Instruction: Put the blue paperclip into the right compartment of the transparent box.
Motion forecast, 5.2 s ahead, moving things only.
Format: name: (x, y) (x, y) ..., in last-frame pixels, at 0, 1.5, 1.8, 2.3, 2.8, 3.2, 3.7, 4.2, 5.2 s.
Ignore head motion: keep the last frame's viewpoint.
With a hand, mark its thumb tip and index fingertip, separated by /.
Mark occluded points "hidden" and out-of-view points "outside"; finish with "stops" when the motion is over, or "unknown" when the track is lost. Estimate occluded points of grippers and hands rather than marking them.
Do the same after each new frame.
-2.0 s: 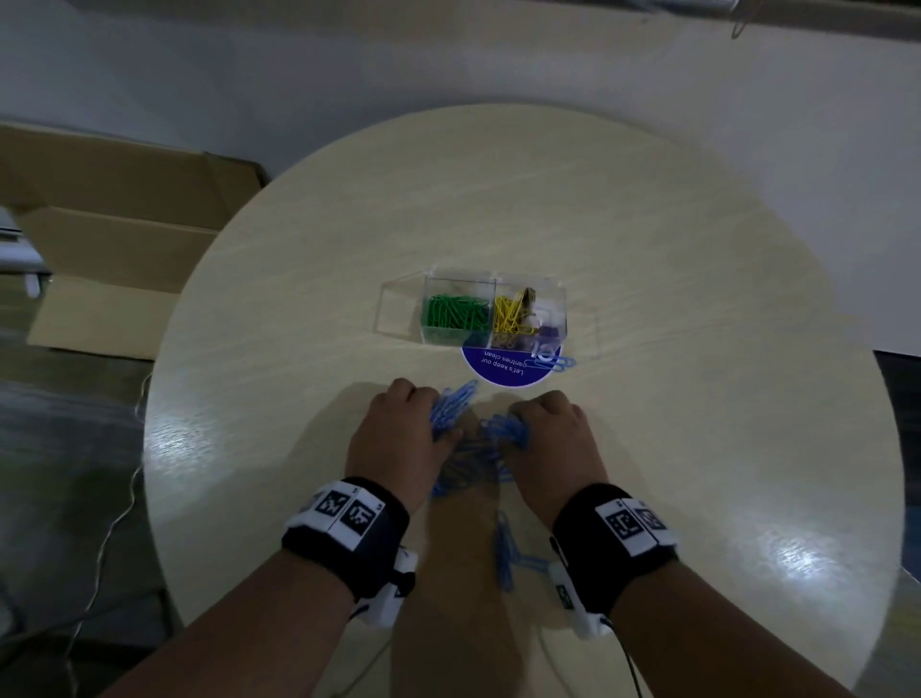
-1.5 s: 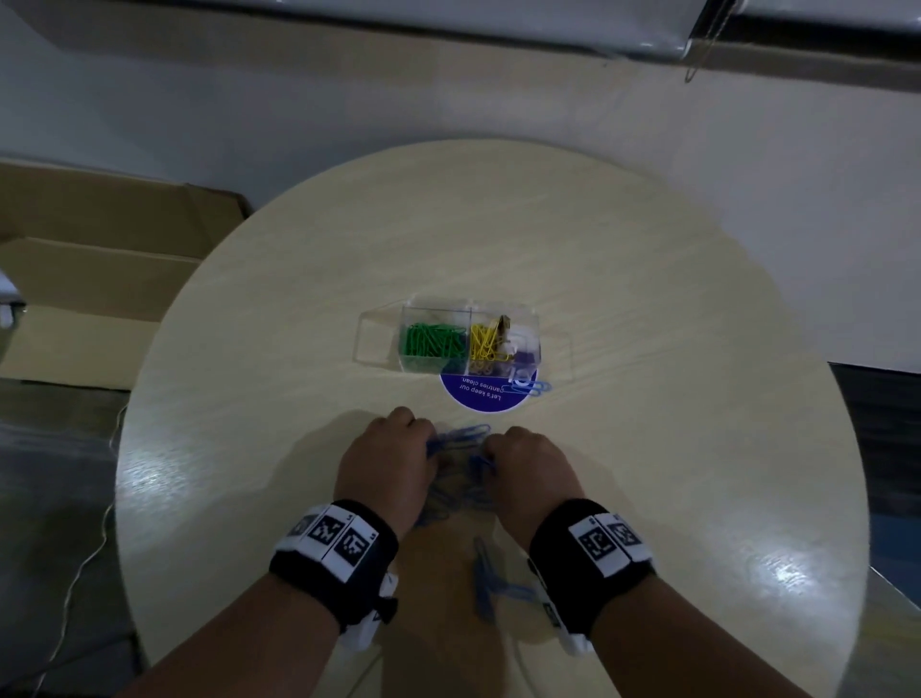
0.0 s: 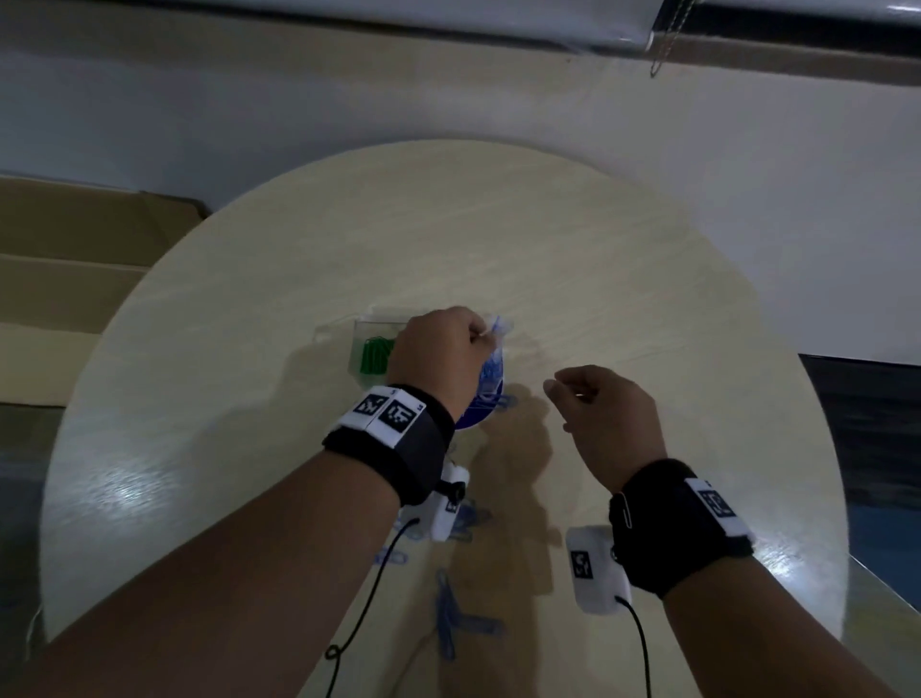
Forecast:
transparent compartment box: (424, 350) (424, 350) (424, 350) (424, 350) (424, 350) (430, 357) (420, 407) stops
bunch of blue paperclips: hidden (375, 516) (391, 485) (486, 355) hidden hidden hidden hidden hidden
bunch of blue paperclips: hidden (430, 473) (465, 455) (543, 379) (490, 337) hidden hidden hidden hidden
bunch of blue paperclips: hidden hidden (380, 557) (380, 557) (380, 557) (380, 557) (380, 557) (370, 564) (444, 375)
bunch of blue paperclips: hidden (454, 513) (454, 513) (454, 513) (454, 513) (454, 513) (454, 513) (449, 541) (531, 445)
left hand: (495, 324)/(485, 336) (375, 545)/(371, 530) (388, 505)/(371, 510) (481, 337)/(469, 359) (381, 387)/(393, 391) (345, 398)/(359, 358) (319, 545)/(311, 521) (351, 603)/(342, 586) (445, 402)/(430, 414)
right hand: (550, 378)/(556, 378) (439, 483)/(437, 473) (472, 468)/(467, 460) (551, 383)/(546, 373) (493, 337)/(494, 335) (495, 364)/(494, 357) (478, 532)/(486, 491) (460, 560)/(459, 550) (537, 467)/(533, 456)

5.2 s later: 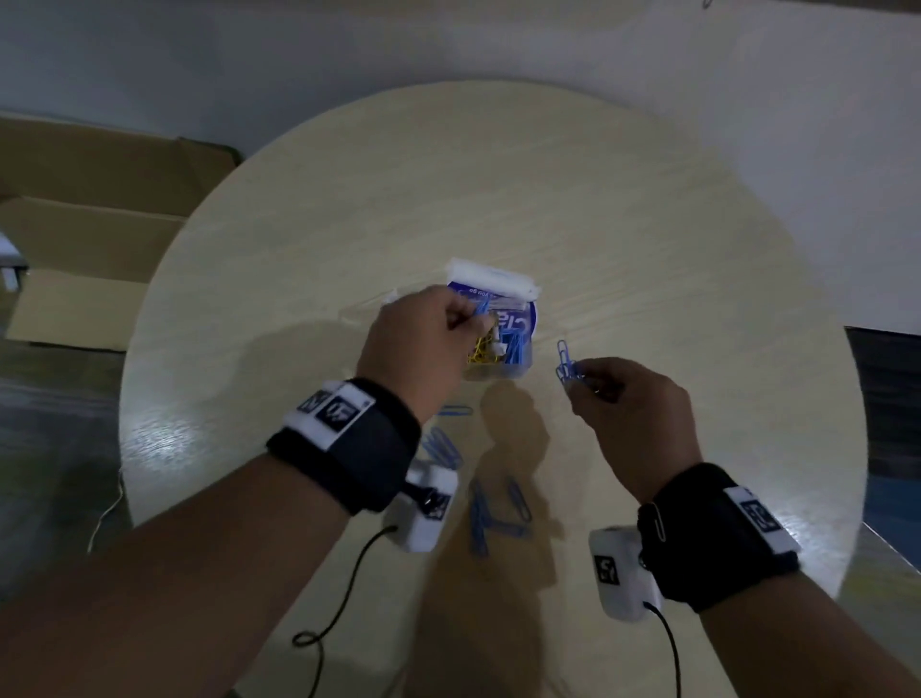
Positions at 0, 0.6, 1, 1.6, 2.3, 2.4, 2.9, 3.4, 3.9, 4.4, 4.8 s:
bunch of blue paperclips: (567, 366) (530, 304) hidden hidden hidden hidden hidden hidden hidden hidden hidden
bunch of blue paperclips: (442, 448) (442, 448) (442, 448) (442, 448) (424, 461) (438, 436) (510, 304) hidden hidden hidden hidden
bunch of blue paperclips: (514, 514) (514, 514) (514, 514) (511, 514) (533, 468) (544, 440) (576, 355) (518, 314) hidden hidden hidden
blue paperclip: (452, 410) (452, 410) (452, 410) (452, 410) (452, 410) (452, 410) (452, 410) (452, 410) (437, 422) (449, 474) (457, 482)
small bunch of blue paperclips: (478, 531) (478, 531) (478, 531) (478, 531) (478, 531) (478, 531) (478, 531) (478, 531) (478, 531) (504, 511) (520, 515)
left hand: (490, 318)/(475, 329) (430, 322)/(427, 331) (406, 444)/(404, 434) (389, 493)/(396, 486) (403, 474)/(409, 467) (384, 501)/(395, 483) (506, 313)/(505, 318) (441, 322)/(453, 327) (420, 425)/(420, 425) (446, 503)/(430, 491) (444, 477)/(441, 478)
right hand: (572, 384)/(569, 374) (530, 321)/(535, 319) (532, 424)/(543, 406) (523, 547)/(520, 524) (542, 484)/(537, 474) (551, 455)/(546, 443) (584, 367)/(588, 361) (515, 317)/(521, 313) (484, 531)/(496, 514) (509, 518)/(516, 520) (527, 517)/(520, 513)

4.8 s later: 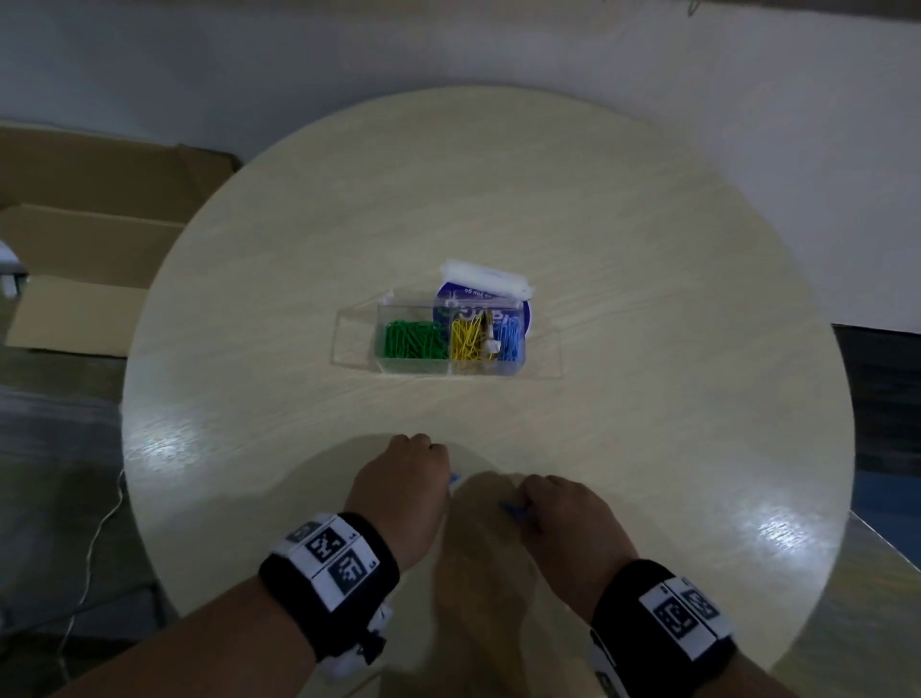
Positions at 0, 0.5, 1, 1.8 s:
small bunch of blue paperclips: (515, 508) (564, 400) (512, 333) hidden
left hand: (441, 472)/(437, 473) (509, 321)/(503, 323) (440, 310)/(440, 315) (382, 286)/(389, 314)
right hand: (521, 510)/(515, 506) (569, 421)/(571, 413) (516, 335)/(523, 322) (518, 281)/(522, 326)

